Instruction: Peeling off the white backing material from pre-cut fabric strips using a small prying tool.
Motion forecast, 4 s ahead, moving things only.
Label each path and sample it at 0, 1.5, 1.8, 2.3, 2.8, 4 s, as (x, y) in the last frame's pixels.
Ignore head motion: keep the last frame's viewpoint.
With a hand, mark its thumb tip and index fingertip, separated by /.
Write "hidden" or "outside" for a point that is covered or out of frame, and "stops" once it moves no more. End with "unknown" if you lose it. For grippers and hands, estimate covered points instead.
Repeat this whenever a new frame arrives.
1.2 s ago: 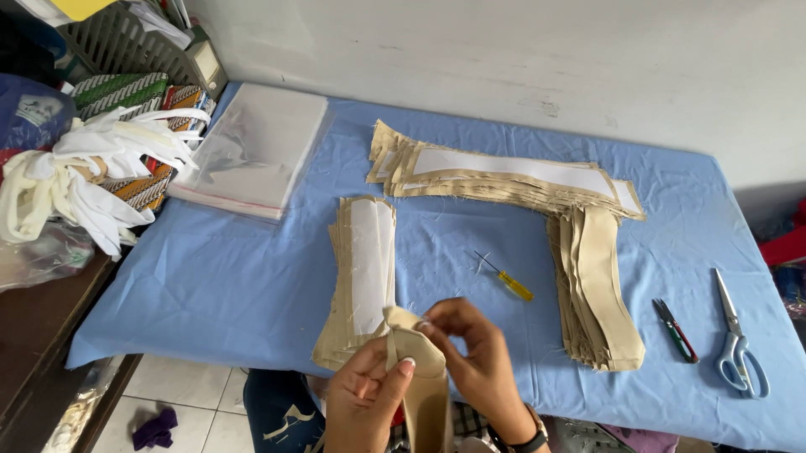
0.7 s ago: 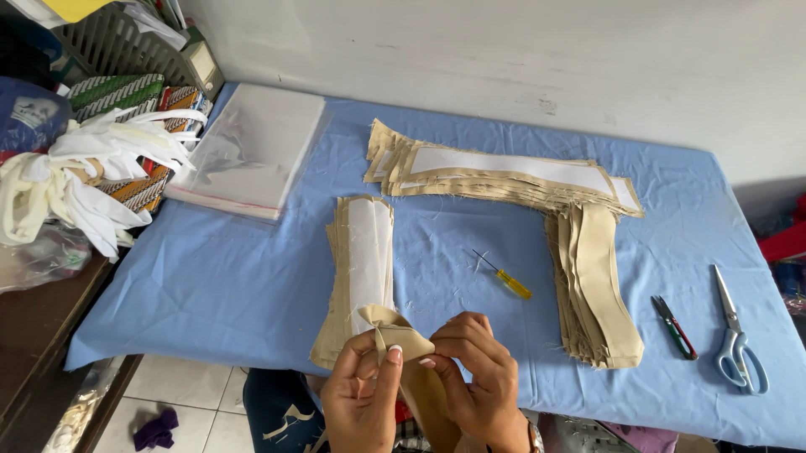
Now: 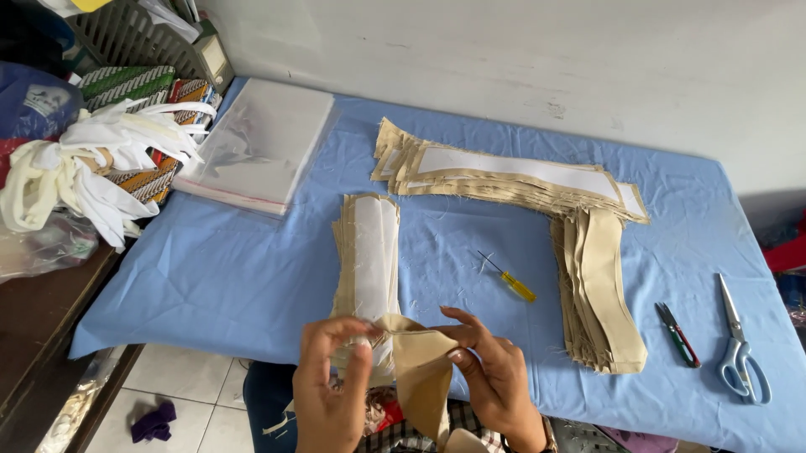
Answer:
beige fabric strip: (422, 371) (430, 360) (453, 381) (413, 402) (402, 401) (404, 401)
left hand: (372, 343)/(376, 330) (370, 327)/(353, 325) (415, 408)/(380, 376) (418, 401)/(407, 351) (395, 390)/(396, 347) (393, 380)/(408, 366)
right hand: (458, 349)/(439, 338) (494, 351)/(518, 324) (463, 364)/(498, 341) (420, 401)/(418, 376) (486, 331)/(490, 331) (434, 373)/(410, 357)

